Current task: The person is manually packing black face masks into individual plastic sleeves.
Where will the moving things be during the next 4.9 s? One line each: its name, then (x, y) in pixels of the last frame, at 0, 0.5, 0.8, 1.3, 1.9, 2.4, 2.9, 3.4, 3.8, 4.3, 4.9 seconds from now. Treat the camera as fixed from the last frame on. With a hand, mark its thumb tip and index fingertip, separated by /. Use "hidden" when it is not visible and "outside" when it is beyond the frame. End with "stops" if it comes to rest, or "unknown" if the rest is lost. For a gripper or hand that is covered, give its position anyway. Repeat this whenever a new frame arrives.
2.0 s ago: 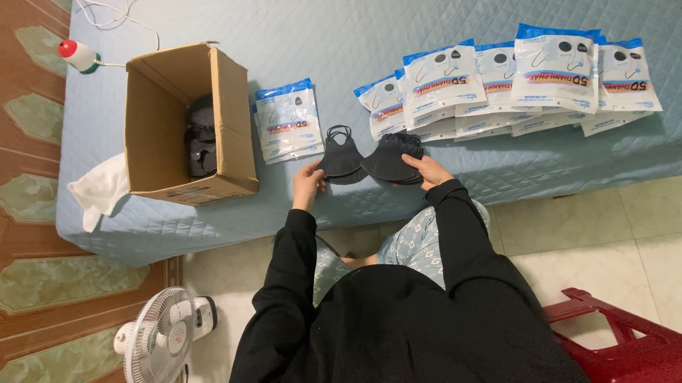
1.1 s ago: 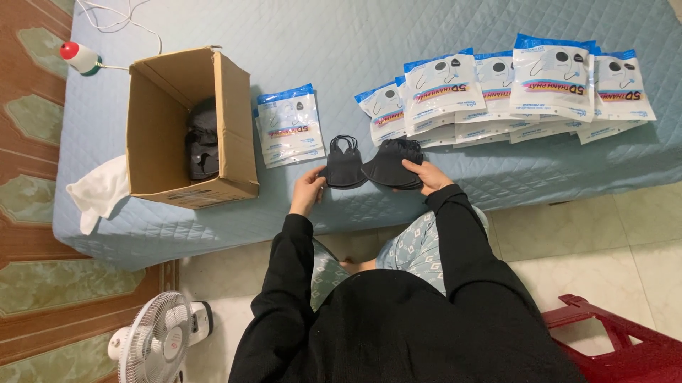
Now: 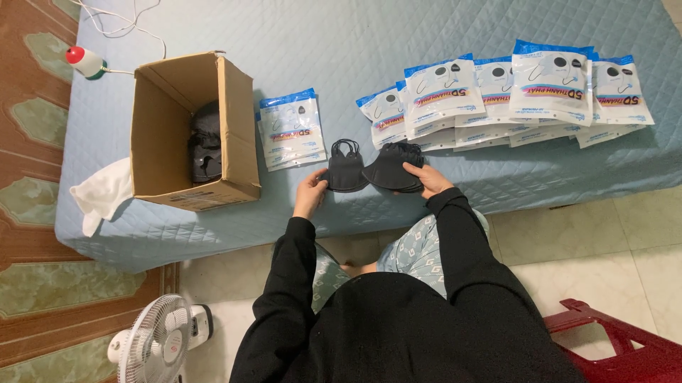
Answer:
black face mask: hidden hidden hidden hidden (377, 171) (346, 167) stops
left hand: (326, 184)/(325, 171) (329, 175)/(328, 167) (367, 176)/(357, 164) (369, 179)/(364, 166) (351, 174)/(350, 172) (322, 176)/(322, 170) (324, 178)/(324, 172) (324, 178)/(325, 171) (318, 174)/(316, 168) (368, 177)/(361, 164) (373, 179)/(366, 164)

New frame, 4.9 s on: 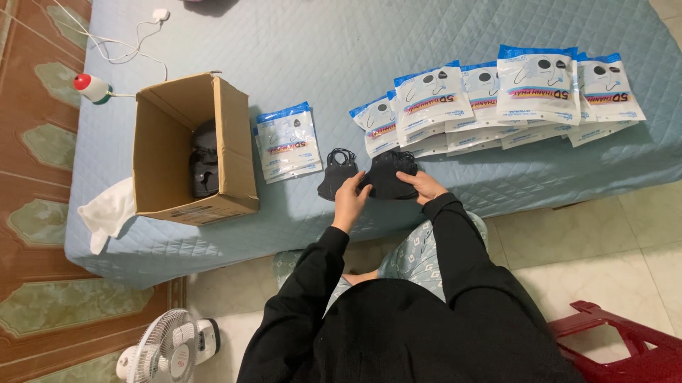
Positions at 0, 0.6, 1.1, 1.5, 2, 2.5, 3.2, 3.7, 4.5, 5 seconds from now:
black face mask: hidden (371, 180) (342, 171) (342, 179) (344, 180) (343, 180) (344, 181) (343, 180) (345, 182) (341, 178)
left hand: (370, 187)/(363, 173) (349, 183)/(350, 177) (322, 177)/(323, 173) (323, 185)/(322, 179) (324, 186)/(324, 180) (324, 186)/(324, 180) (324, 186)/(324, 180) (324, 186)/(324, 181) (325, 187)/(325, 181) (331, 181)/(327, 174)

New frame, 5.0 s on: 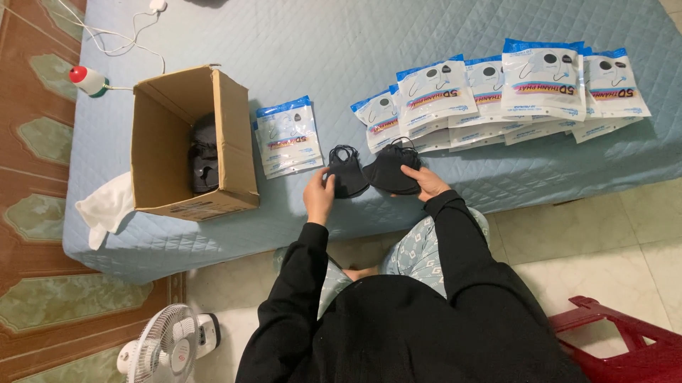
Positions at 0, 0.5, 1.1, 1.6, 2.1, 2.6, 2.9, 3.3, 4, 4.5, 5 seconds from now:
black face mask: hidden hidden (387, 172) (346, 169) (346, 173) stops
left hand: (333, 177)/(329, 169) (373, 179)/(363, 166) (362, 179)/(362, 175) (324, 178)/(324, 172) (324, 182)/(324, 175) (325, 183)/(325, 176) (325, 183)/(325, 176) (324, 184)/(325, 177) (324, 184)/(323, 176) (324, 184)/(320, 174) (373, 180)/(366, 167)

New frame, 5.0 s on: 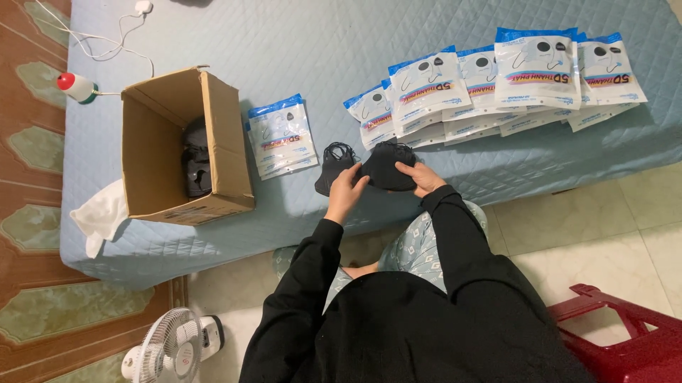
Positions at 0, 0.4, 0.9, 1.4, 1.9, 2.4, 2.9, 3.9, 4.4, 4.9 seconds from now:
black face mask: hidden (385, 168) (354, 160) (340, 170) (341, 174) (338, 175) (338, 175) hidden hidden hidden
black face mask: hidden hidden hidden hidden hidden hidden hidden (338, 150) (338, 172) (341, 173)
left hand: (368, 178)/(360, 164) (364, 176)/(364, 173) (330, 168)/(330, 164) (319, 180)/(320, 175) (320, 182)/(321, 175) (319, 180)/(314, 174) (364, 178)/(354, 163) (317, 165)/(316, 162) (318, 183)/(317, 175) (318, 184)/(319, 175)

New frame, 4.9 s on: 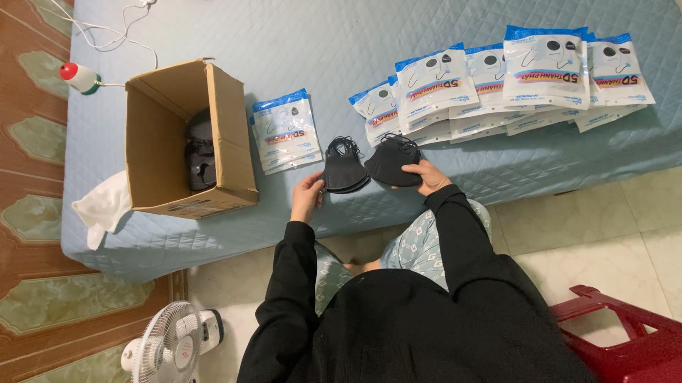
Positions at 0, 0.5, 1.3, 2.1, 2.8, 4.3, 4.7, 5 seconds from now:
stack of black face masks: (393, 164) (392, 164) (391, 165) (403, 184) (415, 187) (427, 186) (419, 182) (416, 186)
black face mask: hidden hidden hidden (363, 162) (347, 171) stops
left hand: (321, 181)/(321, 172) (322, 180)/(321, 172) (371, 177)/(360, 155) (339, 168)/(338, 162) (280, 206)/(284, 207) unknown
right hand: (396, 168)/(390, 156) (396, 166)/(391, 156) (394, 165)/(390, 156) (409, 188)/(404, 175) (426, 192)/(414, 184) (438, 193)/(429, 184) (429, 189)/(423, 178) (425, 197)/(421, 183)

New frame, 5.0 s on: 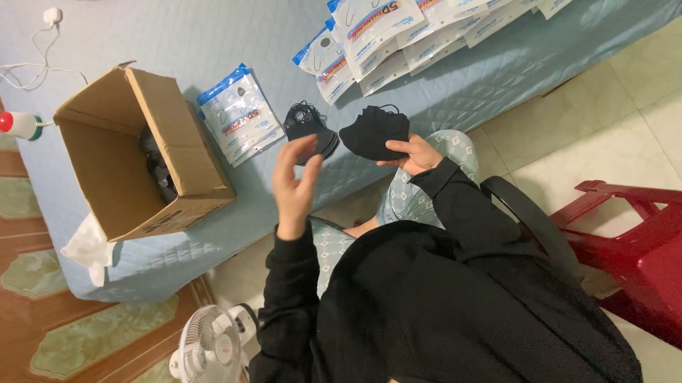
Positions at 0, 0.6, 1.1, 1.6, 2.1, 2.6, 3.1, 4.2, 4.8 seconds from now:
stack of black face masks: (374, 134) (376, 140) (378, 140) (375, 142) (370, 145) (369, 147) (370, 142) (361, 144) (360, 147)
black face mask: hidden (351, 136) (308, 141) (308, 142) (308, 142) (308, 142) hidden hidden hidden
left hand: (320, 155)/(313, 136) (332, 146)/(331, 142) (291, 156)/(285, 149) (288, 157)/(278, 152) (353, 157)/(340, 142) (349, 158)/(343, 147) (294, 149)/(291, 143) (317, 148)/(308, 138) (337, 156)/(331, 145)
right hand: (386, 142)/(379, 130) (378, 139)/(373, 134) (393, 129)/(382, 132) (388, 137)/(378, 139) (377, 142)/(368, 140) (373, 145)/(366, 143) (381, 137)/(373, 138) (369, 142)/(364, 138) (363, 147)/(358, 141)

